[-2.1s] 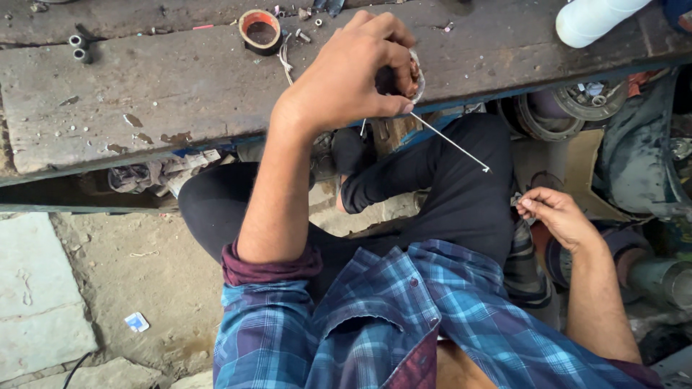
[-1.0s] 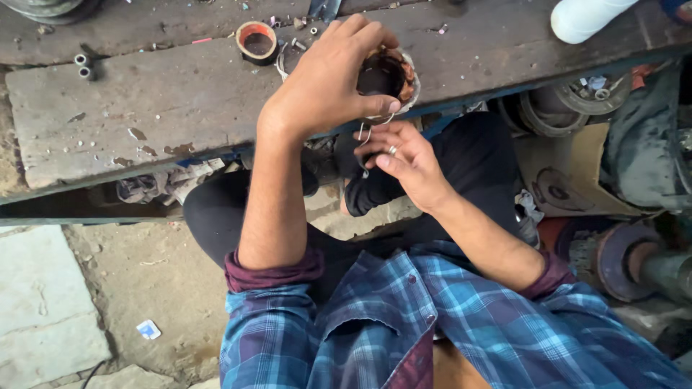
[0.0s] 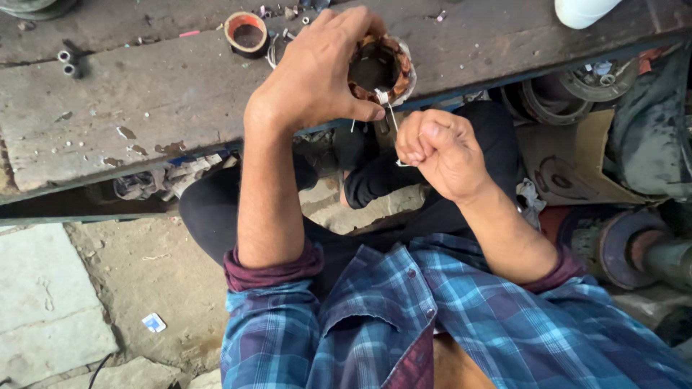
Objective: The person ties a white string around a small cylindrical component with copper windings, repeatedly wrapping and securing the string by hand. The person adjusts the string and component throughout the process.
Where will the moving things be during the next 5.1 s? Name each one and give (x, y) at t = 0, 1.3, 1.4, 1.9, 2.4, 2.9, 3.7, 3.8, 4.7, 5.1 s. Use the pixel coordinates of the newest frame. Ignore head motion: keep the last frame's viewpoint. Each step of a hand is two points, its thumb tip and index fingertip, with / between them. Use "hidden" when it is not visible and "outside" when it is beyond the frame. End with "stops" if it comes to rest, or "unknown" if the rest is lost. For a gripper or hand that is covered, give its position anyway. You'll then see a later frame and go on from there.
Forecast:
small motor stator with copper windings: (382, 70) (374, 74) (374, 74) (374, 74) (374, 74) (374, 74) (374, 74) (374, 74) (371, 77) (372, 87)
white string with wire needle: (395, 124) (425, 65) (426, 58) (370, 55) (361, 68) (389, 57) (379, 87) (363, 118) (381, 37) (416, 61)
left hand: (371, 114)/(374, 36) (389, 35)/(382, 28) (393, 42)/(384, 42) (356, 26)/(348, 42) (366, 13)/(370, 24) (359, 15)/(372, 17) (355, 59)/(348, 48) (381, 76)/(377, 52) (373, 22)/(354, 43) (402, 47)/(387, 58)
right hand: (433, 125)/(436, 151) (491, 133)/(482, 138) (506, 123)/(499, 120) (557, 66)/(551, 64) (405, 128)/(412, 81) (380, 152)/(374, 149) (502, 70)/(504, 61) (478, 72)/(480, 61) (397, 71)/(397, 62) (387, 72)/(383, 67)

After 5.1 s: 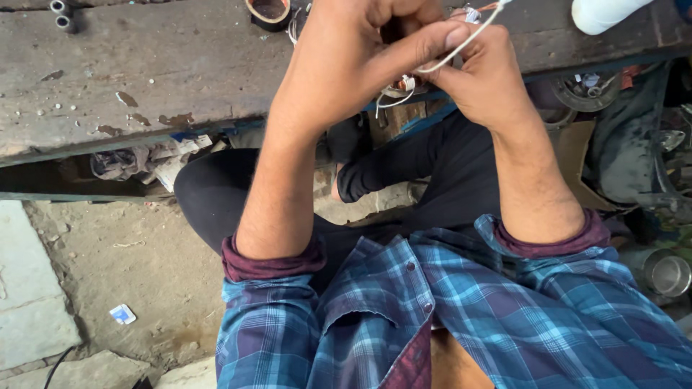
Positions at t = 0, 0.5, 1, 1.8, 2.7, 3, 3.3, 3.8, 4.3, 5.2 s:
small motor stator with copper windings: (400, 76) (401, 76) (405, 60) (408, 60) (435, 64) (435, 64) (435, 64) (435, 64) (434, 60) (424, 55)
white string with wire needle: (454, 51) (451, 51) (380, 67) (387, 65) (412, 79) (420, 83) (417, 92) (417, 99) (434, 111) (388, 108)
left hand: (457, 31)/(434, 42) (446, 33)/(415, 50) outside/(404, 6) outside/(401, 7) (476, 19)/(488, 5) (469, 19)/(446, 33) (457, 13)/(458, 14) (419, 41)/(420, 16) (417, 78)/(422, 74) (409, 86)/outside
right hand: (414, 61)/(412, 56) (428, 71)/(414, 67) (421, 102)/(426, 78) (423, 99)/(434, 94) (475, 115)/(473, 112) (496, 135)/(494, 135) (507, 158)/(503, 157) (507, 159)/(505, 158) (513, 156)/(511, 154) (432, 139)/(441, 122)

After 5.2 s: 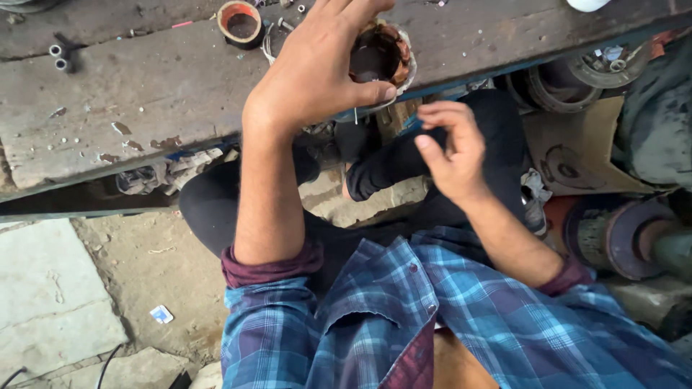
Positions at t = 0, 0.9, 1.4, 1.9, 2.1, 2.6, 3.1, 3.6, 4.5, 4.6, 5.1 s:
small motor stator with copper windings: (382, 61) (377, 67) (378, 65) (355, 52) (355, 52) (355, 52) (376, 77) (385, 85) (360, 65) stops
white string with wire needle: (373, 110) (401, 120) (390, 117) (455, 131) (467, 111) (442, 24) (387, 40) (364, 36) (333, 77) (325, 75) (315, 66)
left hand: (382, 89)/outside (368, 116)/(376, 13) (369, 116)/outside (422, 137)/(436, 91) (437, 83)/(428, 73) (384, 7)/(379, 28) (390, 62)/(382, 59) (413, 56)/(396, 49) (351, 9)/(333, 20) outside/(332, 9) outside
right hand: (421, 137)/(429, 118) (418, 143)/(413, 148) (421, 125)/(418, 153) (499, 165)/(483, 173) (494, 170)/(485, 167) (492, 91)/(487, 91) (487, 18)/(482, 10) (421, 28)/(439, 9) (377, 39)/(380, 35) (376, 46)/(377, 42) (369, 55)/(370, 53)

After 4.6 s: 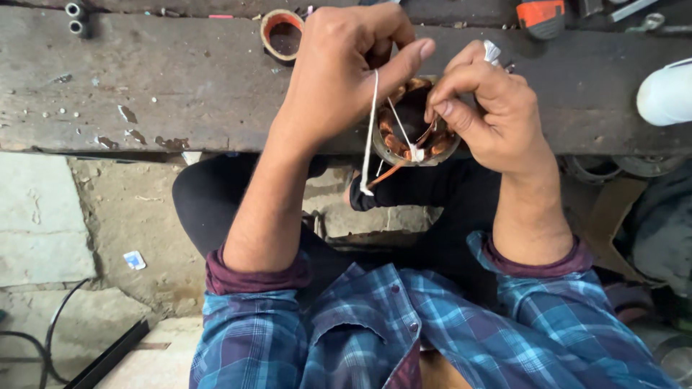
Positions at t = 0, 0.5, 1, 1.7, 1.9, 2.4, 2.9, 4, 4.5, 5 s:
small motor stator with copper windings: (417, 121) (416, 124) (418, 124) (413, 123) (414, 91) (415, 127) (428, 123) (428, 123) (428, 123) (432, 119)
white string with wire needle: (372, 119) (363, 107) (371, 111) (442, 167) (441, 205) (458, 159) (453, 137) (427, 132) (455, 155) (395, 161)
left hand: (426, 42)/(401, 52) (435, 37)/(407, 45) (437, 41)/(404, 48) (448, 180)/(433, 167) (432, 236)/(451, 223) (459, 190)/(491, 169) (470, 145)/(494, 99) (462, 100)/outside (444, 139)/(462, 104) (433, 147)/(439, 122)
right hand: (437, 100)/(439, 97) (426, 108)/(428, 107) (427, 126)/(428, 114) (422, 134)/(433, 102) (419, 130)/(428, 105) (432, 147)/(444, 98) (421, 187)/(428, 176) (527, 218)/(522, 217) (538, 211)/(535, 210) (476, 193)/(485, 183)

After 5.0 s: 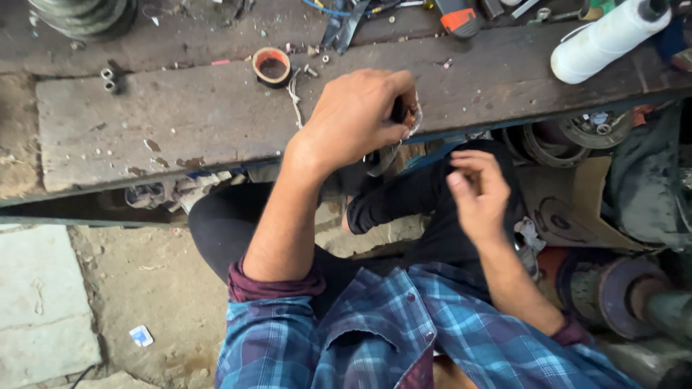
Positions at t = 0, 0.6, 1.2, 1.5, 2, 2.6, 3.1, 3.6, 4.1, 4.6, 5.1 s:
small motor stator with copper windings: (400, 110) (393, 109) (393, 109) (393, 111) (394, 113) (398, 117) (385, 108) (388, 95) (381, 104) (366, 121) (376, 125)
white string with wire needle: (383, 162) (395, 148) (372, 157) (385, 158) (419, 170) (405, 161) (378, 159) (374, 191) (368, 224) (365, 185) (368, 168)
left hand: (404, 127)/(404, 107) (392, 135)/(396, 76) (397, 128)/(395, 72) (396, 131)/(393, 73) (388, 151)/(412, 70) (393, 152)/(415, 80) (362, 39)/(350, 29) (386, 44)/(369, 47) (396, 75)/(372, 66) (380, 103)/(366, 98) (390, 124)/(372, 95)
right hand: (454, 175)/(459, 166) (398, 175)/(395, 163) (393, 166)/(393, 153) (380, 184)/(371, 173) (436, 174)/(430, 183) (439, 167)/(429, 183) (393, 188)/(391, 191) (362, 206)/(360, 207) (348, 195)/(347, 198) (374, 213)/(378, 212) (392, 217)/(385, 220)

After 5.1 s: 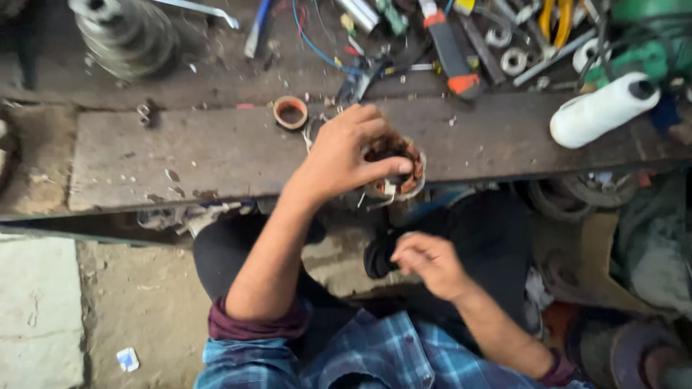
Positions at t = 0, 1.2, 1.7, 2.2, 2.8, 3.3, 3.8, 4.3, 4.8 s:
small motor stator with copper windings: (394, 171) (402, 159) (402, 146) (402, 146) (402, 146) (402, 146) (407, 160) (414, 157) (419, 154)
white string with wire needle: (384, 201) (452, 227) (448, 239) (480, 201) (437, 150) (441, 137) (490, 169) (472, 216) (457, 232)
left hand: (407, 170)/(390, 139) (407, 199)/(418, 154) (443, 226)/(443, 194) (449, 206)/(443, 177) (418, 136)/(417, 131) (413, 132)/(409, 125) (406, 151)/(404, 140) (409, 182)/(409, 169) (405, 186)/(404, 174)
right hand: (406, 253)/(399, 254) (514, 267)/(507, 253) (517, 247)/(521, 220) (549, 198)/(560, 181) (486, 209)/(480, 201) (534, 170)/(539, 166) (511, 128)/(524, 122) (468, 146)/(472, 139) (446, 157)/(450, 150)

